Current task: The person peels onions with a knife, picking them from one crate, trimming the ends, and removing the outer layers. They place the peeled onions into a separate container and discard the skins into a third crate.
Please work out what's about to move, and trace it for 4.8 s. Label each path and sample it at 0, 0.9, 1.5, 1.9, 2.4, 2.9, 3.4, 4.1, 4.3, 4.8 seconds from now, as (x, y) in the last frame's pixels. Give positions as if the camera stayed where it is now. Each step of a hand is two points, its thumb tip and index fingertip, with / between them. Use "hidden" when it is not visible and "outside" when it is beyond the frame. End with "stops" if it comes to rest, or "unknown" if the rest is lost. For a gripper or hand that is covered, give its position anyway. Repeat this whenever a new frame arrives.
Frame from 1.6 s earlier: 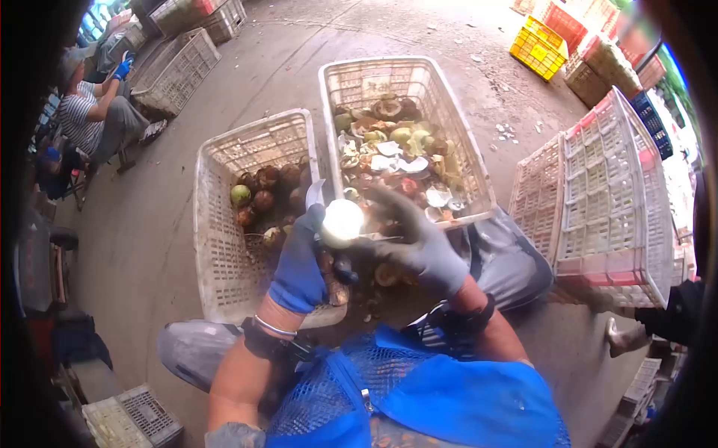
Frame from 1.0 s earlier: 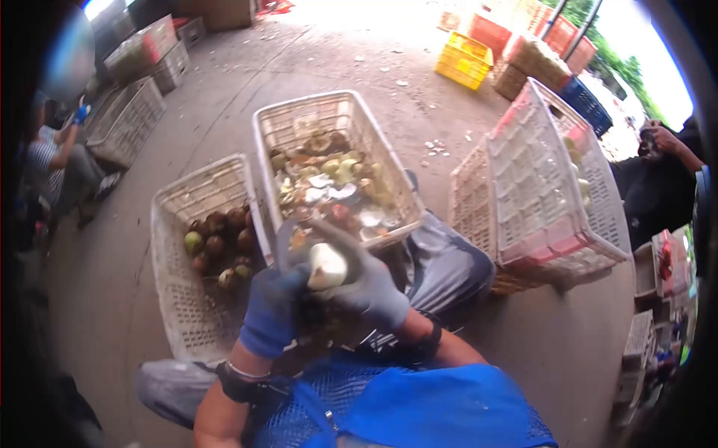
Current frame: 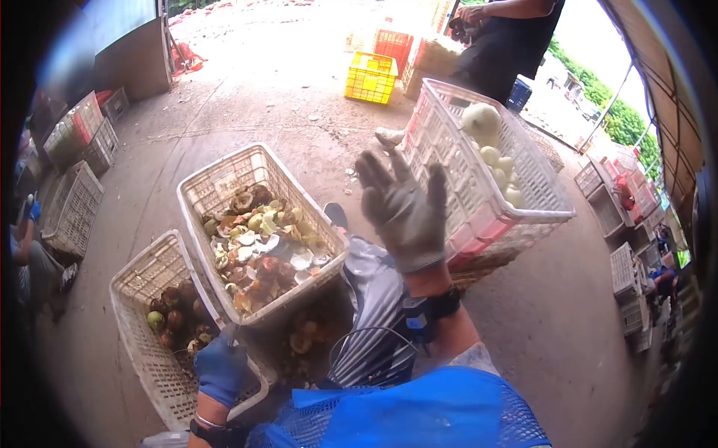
curved knife: (230, 334) (183, 335) (183, 332) (198, 302) (208, 292) (251, 317) (211, 259) (205, 313) (189, 321) (94, 374)
partly peeled onion: hidden (253, 276) (272, 255) (241, 300) (245, 306) (261, 315) (287, 315) (450, 103) hidden hidden
left hand: (237, 347)/(235, 325) (192, 355)/(184, 334) (197, 349)/(194, 334) (222, 314)/(224, 301) (227, 314)/(220, 299) (246, 320)/(245, 303) (229, 282)/(223, 266) (216, 330)/(212, 314) (202, 340)/(200, 328) (110, 375)/(108, 362)
right hand: (426, 172)/(380, 158) (257, 287)/(250, 270) (287, 275)/(270, 275) (264, 337)/(245, 326) (257, 295)/(252, 307) (265, 299)/(252, 302) (291, 318)/(264, 299) (444, 140)/(407, 121) (326, 199)/(300, 200) (84, 248)/(71, 261)

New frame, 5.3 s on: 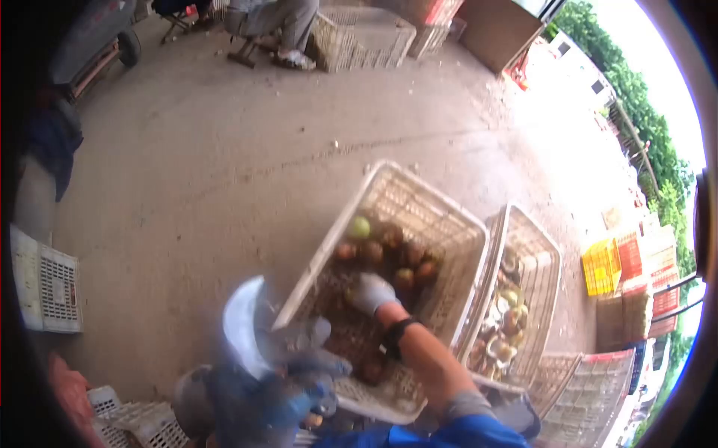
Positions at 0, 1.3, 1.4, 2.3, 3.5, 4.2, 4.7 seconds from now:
curved knife: (243, 330) (521, 386) (526, 390) hidden hidden (506, 416) (510, 415)
greenish onion with dry stem: (353, 295) (528, 388) (531, 398) (521, 404) (515, 408) (503, 403) (530, 417)
left hand: (320, 361)/(301, 311) (517, 420)/(530, 398) (520, 422)/(531, 402) (499, 386)/(527, 366) (511, 408)/(538, 394) (491, 409)/(520, 385) (491, 386)/(516, 368)
right hand: (349, 287)/(355, 282) (523, 421)/(548, 374) (531, 423)/(555, 378) (531, 421)/(543, 383) (532, 425)/(528, 389) (502, 427)/(526, 383) (537, 435)/(550, 399)

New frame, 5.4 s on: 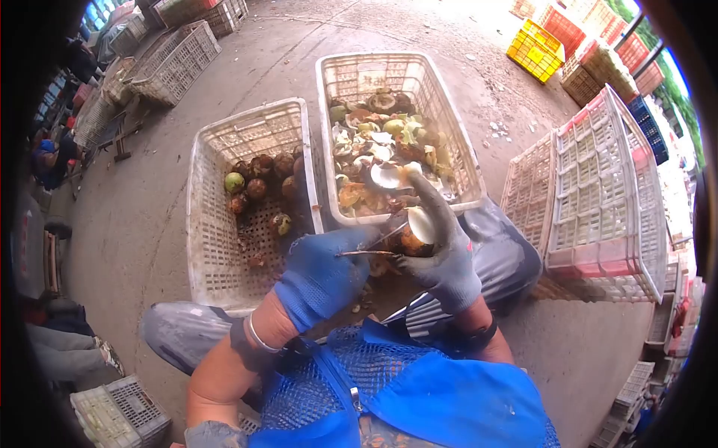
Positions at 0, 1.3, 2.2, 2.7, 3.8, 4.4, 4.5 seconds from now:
curved knife: (385, 235) hidden hidden hidden hidden (126, 241) (120, 248)
greenish onion with dry stem: (417, 231) (374, 215) (389, 204) (445, 185) hidden hidden hidden
left hand: (364, 251)/(386, 222) (362, 201)/(368, 198) (379, 209)/(364, 186) (385, 211)/(372, 188) (331, 340)/(337, 319) (140, 252)/(147, 234) (133, 259)/(138, 239)
right hand: (399, 254)/(419, 176) (375, 242)/(383, 191) (374, 224)/(383, 192) (444, 188)/(449, 155) (417, 170)/(394, 160) (228, 234)/(233, 231) (265, 255)/(272, 249)

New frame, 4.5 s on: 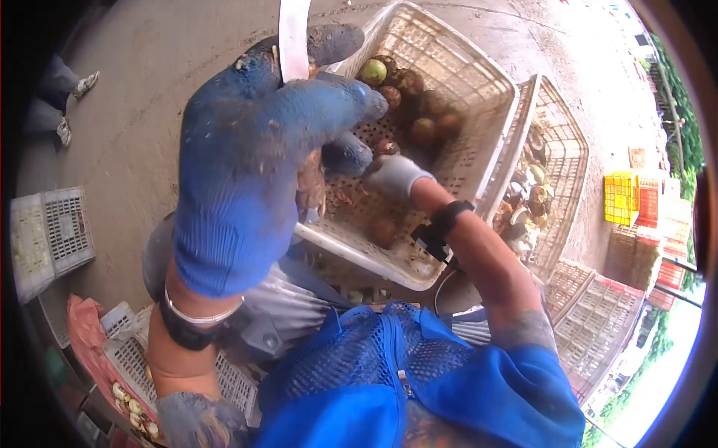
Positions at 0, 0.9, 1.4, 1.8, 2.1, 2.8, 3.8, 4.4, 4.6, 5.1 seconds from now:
curved knife: (294, 50) (401, 79) (501, 177) (550, 280) (538, 301) hidden (548, 313) (529, 292) (533, 293) (541, 296)
reddish-brown onion: (383, 231) (480, 253) (583, 276) (594, 337) (586, 331) (573, 319) (566, 328) (570, 323) (577, 329) (573, 323)
left hand: (346, 117)/(343, 71) (423, 140)/(414, 97) (499, 237)/(503, 185) (538, 321)/(551, 278) (530, 308)/(556, 280) (506, 256)/(533, 241) (534, 307)/(567, 294) (520, 271)/(558, 256) (512, 267)/(536, 254) (530, 301)/(552, 289)
right hand: (371, 181)/(374, 177) (370, 190)/(372, 180) (540, 234)/(535, 190) (544, 329)/(567, 266) (545, 323)/(569, 271) (553, 321)/(565, 284) (540, 330)/(552, 280) (546, 320)/(558, 277) (566, 326)/(573, 294) (542, 310)/(570, 279)

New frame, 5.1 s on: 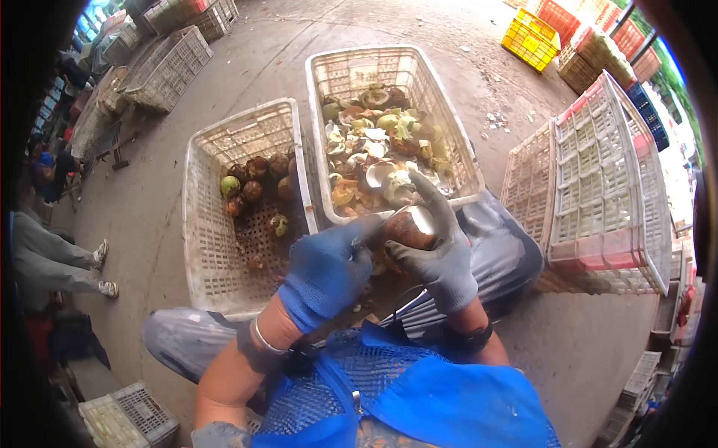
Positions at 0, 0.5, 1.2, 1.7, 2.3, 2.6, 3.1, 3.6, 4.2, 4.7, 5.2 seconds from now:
curved knife: (376, 233) (369, 236) (308, 192) (346, 156) (345, 169) (344, 176) (343, 187) (357, 154) hidden hidden hidden
reddish-brown onion: (412, 227) (410, 214) (369, 234) (398, 234) (393, 230) (381, 235) (361, 227) (395, 229) (387, 235) (391, 229) (419, 225)
left hand: (363, 250)/(385, 215) (343, 253)/(359, 219) (349, 228)/(360, 220) (364, 184)/(356, 167) (378, 229)/(372, 199) (357, 224)/(358, 201) (345, 217)/(355, 203) (355, 183)/(351, 170) (365, 217)/(371, 195) (368, 195)/(377, 180) (327, 197)/(325, 171)
right hand: (391, 243)/(415, 180) (393, 230)/(417, 170) (357, 263)/(367, 188) (420, 226)/(379, 215) (408, 227)/(385, 206) (393, 238)/(371, 212) (372, 234)/(364, 212) (412, 217)/(376, 205) (388, 237)/(378, 207) (409, 222)/(379, 198) (448, 208)/(418, 195)

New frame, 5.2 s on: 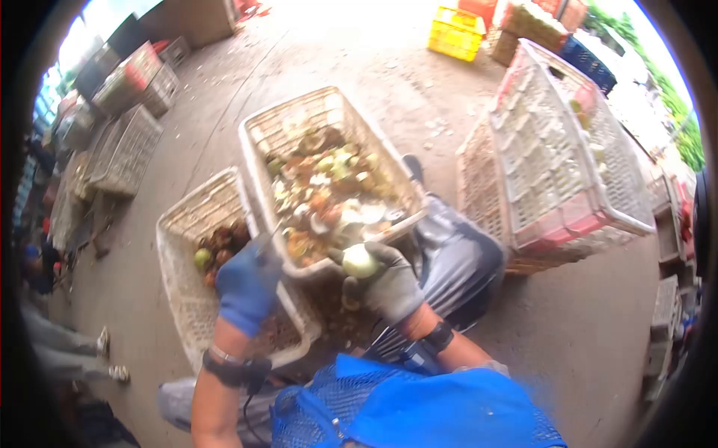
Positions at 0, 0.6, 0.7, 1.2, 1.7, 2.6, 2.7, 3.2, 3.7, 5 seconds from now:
curved knife: hidden hidden hidden (153, 324) (118, 348) (173, 301) (182, 299) (270, 316) (278, 325) (290, 329)
dirty brown onion: (255, 286) (255, 286) (255, 286) (255, 286) (255, 286) (167, 293) (194, 294) (278, 283) (283, 310) (296, 309)
left hand: (274, 257)/(267, 235) (292, 372)/(295, 353) (292, 375)/(297, 362) (180, 348)/(174, 323) (131, 356)/(137, 343) (187, 320)/(176, 296) (203, 324)/(188, 294) (259, 334)/(249, 301) (269, 326)/(253, 290) (289, 333)/(277, 293)
right hand: (382, 239)/(353, 234) (348, 174)/(321, 167) (315, 180)/(290, 175) (182, 214)/(174, 217) (224, 280)/(229, 268) (161, 281)/(159, 273) (194, 295)/(185, 268) (276, 292)/(269, 247) (283, 317)/(267, 286) (302, 313)/(280, 278)

